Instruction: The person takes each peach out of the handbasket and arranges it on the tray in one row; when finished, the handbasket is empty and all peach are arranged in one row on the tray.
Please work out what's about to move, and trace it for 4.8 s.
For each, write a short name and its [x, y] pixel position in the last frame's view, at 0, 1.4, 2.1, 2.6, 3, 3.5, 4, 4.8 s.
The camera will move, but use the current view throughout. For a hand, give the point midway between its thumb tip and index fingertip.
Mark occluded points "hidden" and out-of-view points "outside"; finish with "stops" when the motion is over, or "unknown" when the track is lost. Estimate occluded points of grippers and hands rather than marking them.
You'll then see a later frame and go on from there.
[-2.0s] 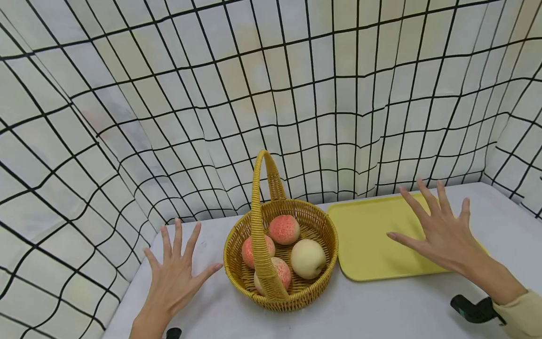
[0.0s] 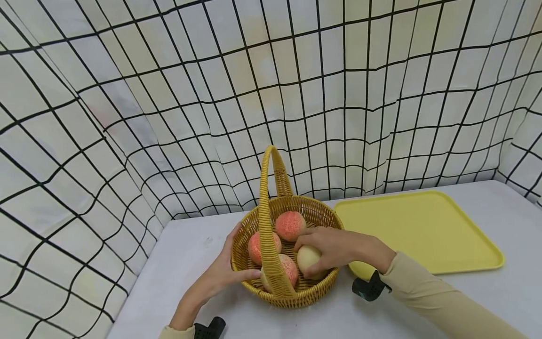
pale yellow peach with pink blush: [311, 259] [359, 222] [360, 233] stops
right hand: [290, 264] [338, 220] [339, 234] [338, 231] [339, 227] [309, 216] [271, 215] [271, 232]

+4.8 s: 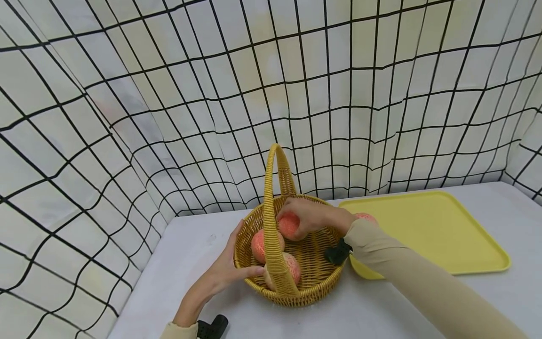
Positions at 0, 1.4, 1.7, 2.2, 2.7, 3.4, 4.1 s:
pink and yellow peach: [291, 226] [367, 198] [396, 208] [399, 225] stops
right hand: [275, 230] [347, 196] [376, 203] [380, 217] [381, 220] [369, 208] [272, 266]

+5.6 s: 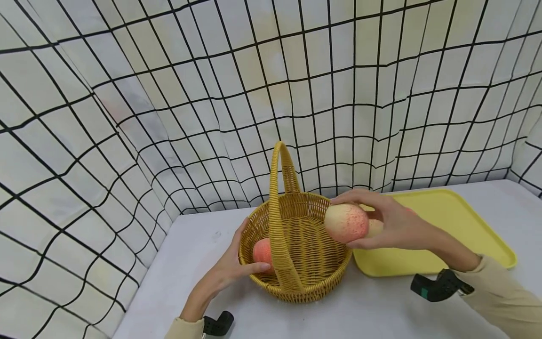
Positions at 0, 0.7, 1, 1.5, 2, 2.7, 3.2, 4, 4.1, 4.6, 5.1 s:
large speckled pink peach: [346, 222] [445, 210] [450, 219] [441, 221] stops
reddish pink peach: [267, 254] [267, 254] [267, 254] [267, 254] [267, 254] [267, 254] [267, 254] [267, 254] [267, 254] [277, 269] [276, 270]
right hand: [330, 225] [426, 209] [429, 218] [417, 217] [416, 219] [414, 214] [415, 216] [303, 234] [285, 250] [261, 270] [255, 271]

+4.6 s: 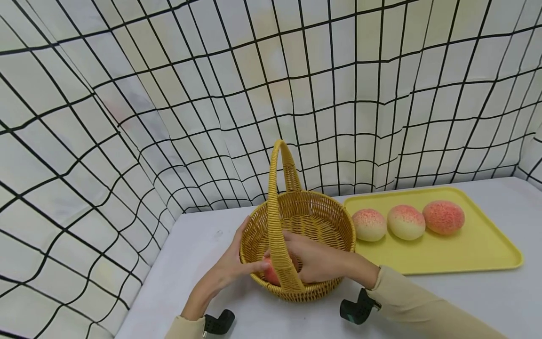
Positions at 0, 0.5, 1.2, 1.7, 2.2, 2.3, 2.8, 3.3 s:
reddish pink peach: [277, 268] [276, 269] [333, 226] [450, 199] [501, 204] [497, 207] [483, 212] [475, 211]
right hand: [261, 269] [256, 270] [313, 230] [430, 199] [476, 201] [473, 204] [462, 210] [455, 209]

